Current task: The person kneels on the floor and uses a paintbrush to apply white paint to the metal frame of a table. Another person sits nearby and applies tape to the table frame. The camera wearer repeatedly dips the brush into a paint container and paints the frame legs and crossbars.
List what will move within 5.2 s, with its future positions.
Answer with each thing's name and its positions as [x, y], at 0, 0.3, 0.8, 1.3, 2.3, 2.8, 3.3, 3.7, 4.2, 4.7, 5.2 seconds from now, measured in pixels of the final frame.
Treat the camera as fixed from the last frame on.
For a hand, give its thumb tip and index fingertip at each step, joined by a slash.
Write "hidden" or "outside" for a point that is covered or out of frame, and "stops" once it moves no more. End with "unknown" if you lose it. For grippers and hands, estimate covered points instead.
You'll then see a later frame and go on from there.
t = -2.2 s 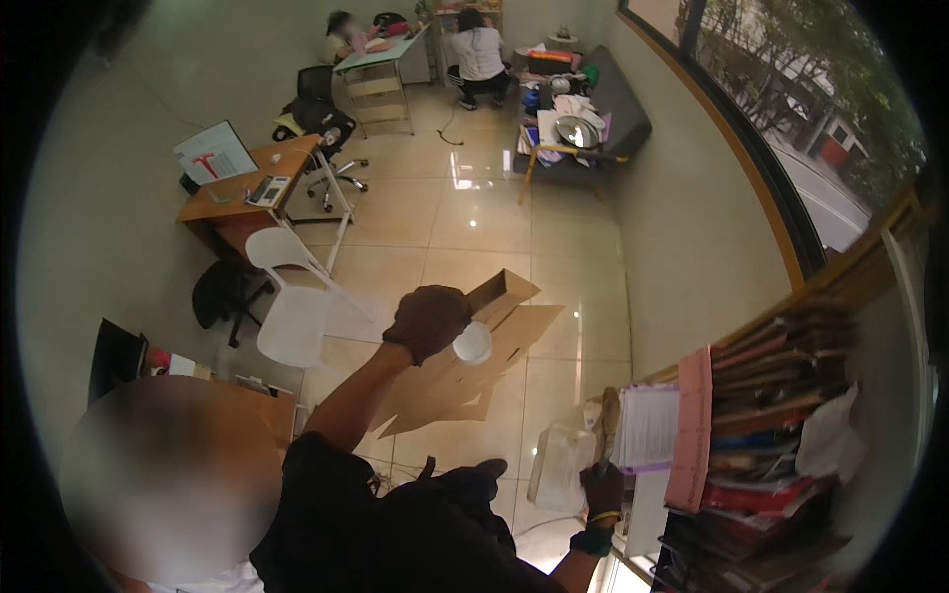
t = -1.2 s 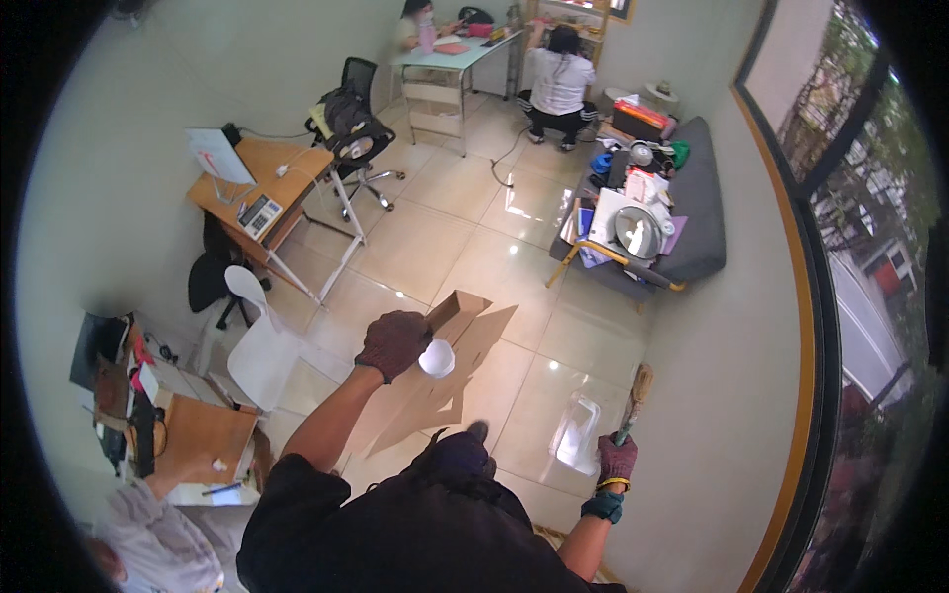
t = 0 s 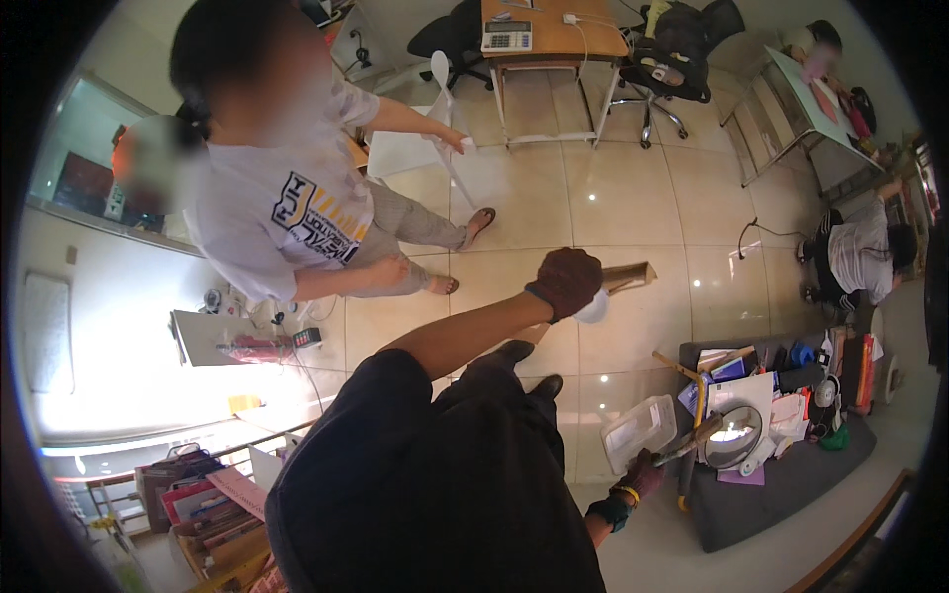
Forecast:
flattened cardboard sheet: [611, 282] [569, 315] [629, 233] [639, 191] [675, 188] [665, 186] [651, 177] [621, 186] [588, 183] [583, 205] [570, 210]
small white paint cup: [592, 307] [600, 289] [634, 240] [656, 192] [699, 173] [690, 174] [675, 162] [620, 152] [564, 152] [547, 171] [535, 173]
wide paintbrush with green handle: [688, 440] [706, 415] [741, 354] [759, 296] [764, 238] [763, 246] [751, 244] [722, 213] [660, 191] [675, 213] [601, 225]
clear plastic tray: [639, 433] [656, 415] [694, 357] [717, 300] [739, 252] [739, 259] [727, 257] [695, 224] [632, 202] [656, 226] [647, 213]
left hand: [586, 284]/[582, 278] [590, 271]/[583, 266] [619, 229]/[611, 227] [639, 186]/[631, 184] [675, 171]/[667, 172] [666, 172]/[661, 174] [654, 163]/[649, 164] [605, 156]/[598, 156] [551, 154]/[545, 157] [531, 171]/[529, 172] [521, 174]/[519, 175]
right hand: [647, 452]/[647, 456] [668, 429]/[669, 433] [703, 379]/[704, 387] [726, 321]/[725, 330] [744, 270]/[747, 275] [744, 278]/[747, 284] [734, 279]/[737, 283] [708, 247]/[711, 252] [646, 218]/[647, 222] [668, 233]/[672, 235] [611, 242]/[616, 238]

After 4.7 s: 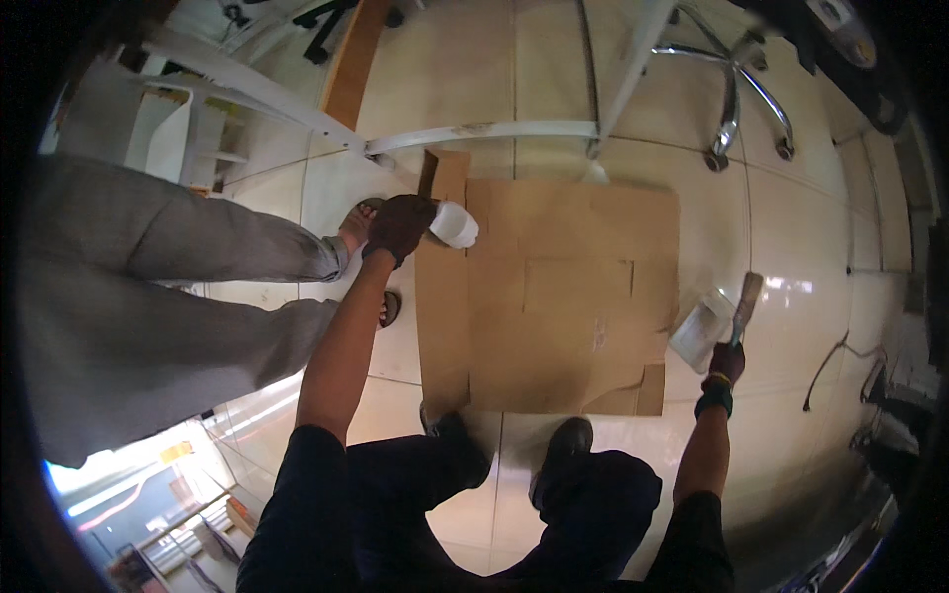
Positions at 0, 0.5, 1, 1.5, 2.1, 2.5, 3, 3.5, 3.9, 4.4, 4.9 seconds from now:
flattened cardboard sheet: [549, 294] [525, 289] [508, 273] [508, 273] [508, 273] [508, 273] [508, 273] [508, 273] [507, 266] [494, 262] [501, 269]
small white paint cup: [454, 225] [436, 216] [369, 257] [376, 284] [552, 262] [679, 262] stops
wide paintbrush with green handle: [744, 308] [589, 326] [541, 302] [599, 266] [663, 234] stops
left hand: [424, 216]/[425, 212] [415, 209]/[414, 208] [348, 249]/[348, 238] [357, 276]/[355, 267] [530, 254]/[526, 243] [667, 243]/[657, 242] [671, 247]/[665, 245] [616, 265]/[591, 236] [475, 283]/[440, 257] [465, 243]/[435, 220] [528, 259]/[503, 223]
right hand: [719, 339]/[723, 342] [603, 357]/[616, 346] [567, 332]/[579, 316] [605, 300]/[619, 292] [606, 288]/[621, 261] [632, 367]/[635, 356] [625, 414]/[633, 403] [600, 339]/[613, 313] [565, 278]/[576, 239] [586, 127]/[627, 107] [592, 109]/[597, 100]

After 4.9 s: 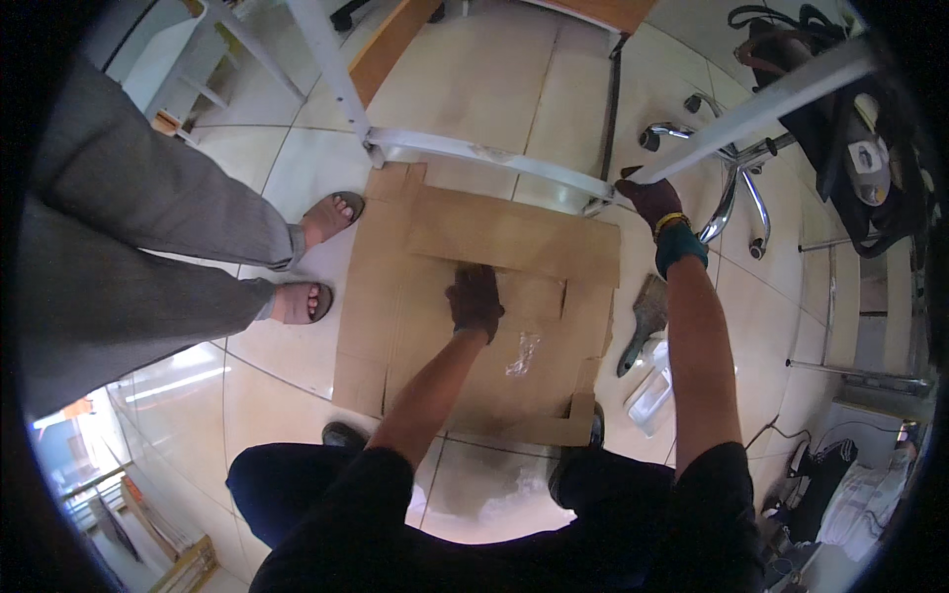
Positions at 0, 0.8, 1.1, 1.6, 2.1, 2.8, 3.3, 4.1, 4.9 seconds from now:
flattened cardboard sheet: [477, 314] [480, 304] [478, 302] [478, 298] [477, 286] [467, 282] stops
left hand: [507, 312]/[492, 267] [572, 321]/[559, 267] [572, 308]/[558, 256] [471, 279]/[430, 258] [402, 288]/[362, 262] [421, 257]/[398, 242] [445, 280]/[436, 257] [433, 282]/[441, 233] unknown
right hand: [622, 184]/[626, 176] [641, 159]/[641, 159] [642, 160]/[644, 159] [646, 165]/[645, 163] [634, 163]/[637, 162] [605, 224]/[621, 223] [560, 328]/[555, 319] [552, 366]/[550, 341] [566, 348]/[569, 317]

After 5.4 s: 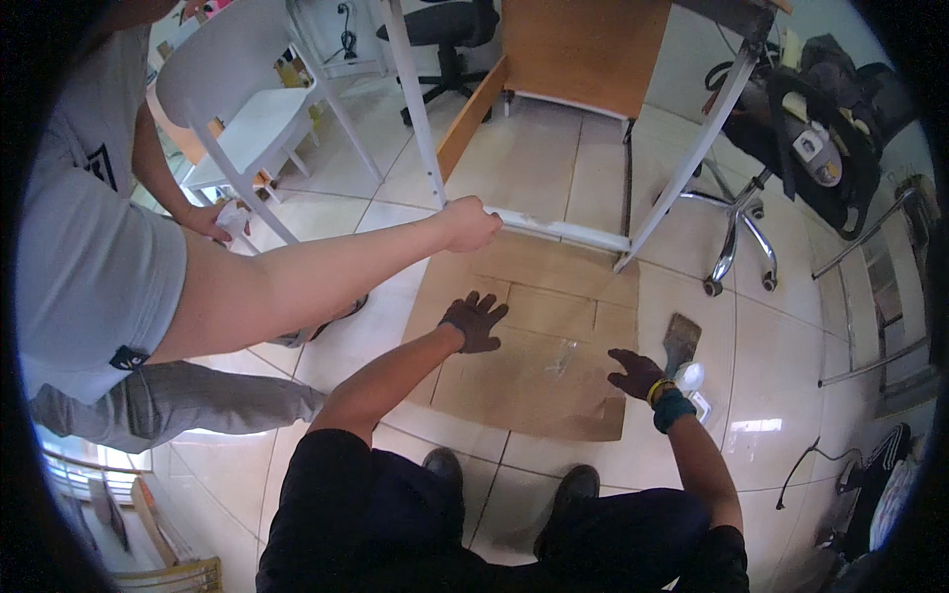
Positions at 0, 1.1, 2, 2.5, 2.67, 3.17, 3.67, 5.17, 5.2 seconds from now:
flattened cardboard sheet: [526, 334] [526, 334] [532, 327] [527, 322] [529, 316] [532, 310] [531, 328] [508, 318] [509, 318]
wooden desk with white metal frame: [556, 148] [556, 148] [525, 178] [536, 195] [533, 197] [542, 202] [535, 209] [559, 203] [561, 204]
left hand: [497, 344]/[502, 307] [475, 350]/[471, 316] [538, 218]/[537, 218] [536, 219]/[535, 218] [538, 216]/[538, 217] [536, 217]/[538, 217] [550, 217]/[546, 219] [584, 256]/[580, 251] [584, 256]/[580, 250]
right hand: [609, 379]/[612, 352] [603, 397]/[611, 371] [497, 433]/[499, 404] [494, 414]/[495, 385] [497, 413]/[494, 381] [580, 344]/[603, 327] [627, 294]/[644, 278] [621, 287]/[624, 286] [622, 288]/[624, 287]

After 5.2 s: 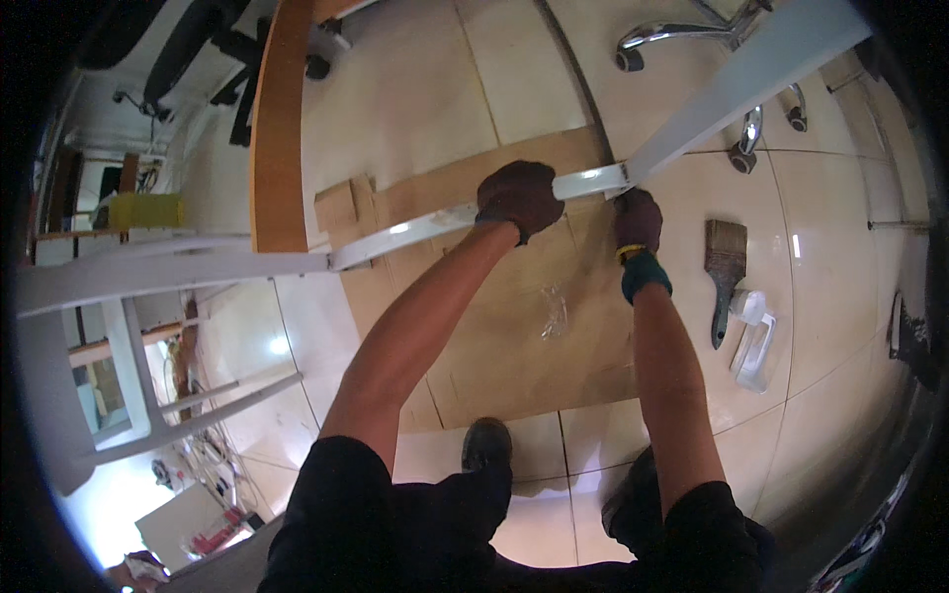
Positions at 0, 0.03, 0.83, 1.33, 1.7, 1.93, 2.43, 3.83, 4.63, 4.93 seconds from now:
flattened cardboard sheet: [497, 289] [498, 288] [513, 267] [505, 235] stops
wooden desk with white metal frame: [474, 213] [478, 211] outside stops
left hand: [556, 202]/[545, 191] [555, 202]/[545, 189] [468, 245]/[459, 200] [450, 355]/[415, 317] [439, 367]/[404, 328] [441, 373]/[408, 332] [440, 368]/[415, 332] outside/[336, 505] outside/[494, 519] [513, 486]/[561, 412]
right hand: [621, 198]/[624, 192] [621, 198]/[624, 192] [646, 258]/[653, 262] [646, 277]/[659, 265] [631, 280]/[640, 283] [637, 275]/[645, 280] [642, 281]/[653, 281] [766, 238]/[763, 239] [760, 224]/[768, 231] [736, 221]/[743, 229]

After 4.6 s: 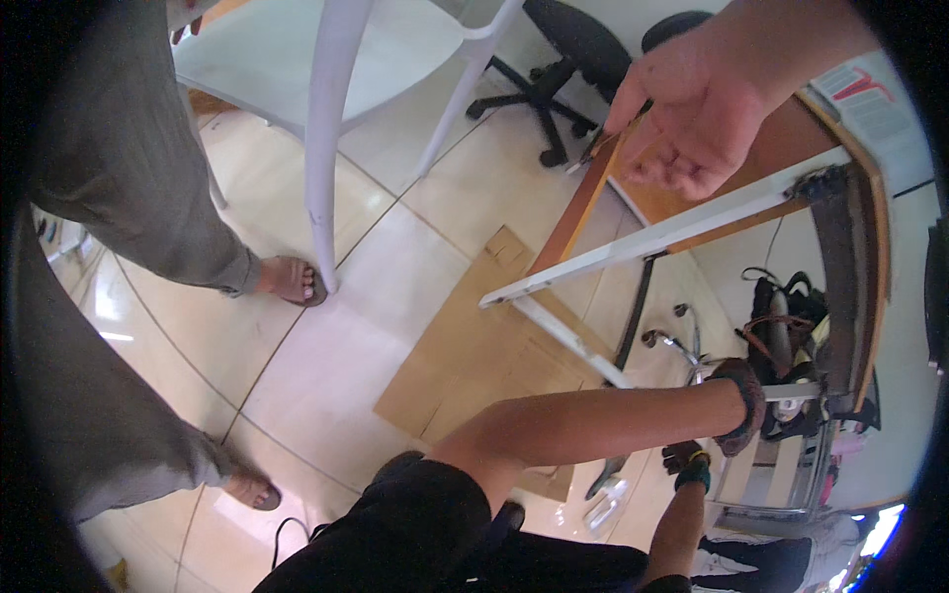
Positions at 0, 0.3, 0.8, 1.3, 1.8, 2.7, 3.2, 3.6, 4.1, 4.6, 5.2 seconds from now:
left hand: [722, 441]/[726, 415] [692, 435]/[699, 422] [686, 425]/[685, 409] [700, 430]/[691, 407] [698, 421]/[689, 398] [686, 420]/[673, 398] [636, 440]/[625, 421] [567, 433]/[560, 419] [642, 471]/[645, 448] [664, 506]/[666, 467] [657, 545]/[671, 496]
right hand: [670, 437]/[667, 443] [658, 432]/[655, 438] [653, 427]/[649, 433] [654, 440]/[648, 444] [651, 436]/[645, 442] [650, 420]/[649, 425] [641, 436]/[644, 428] [627, 476]/[624, 479] [672, 507]/[666, 496] [669, 465]/[646, 466] [653, 481]/[649, 485]

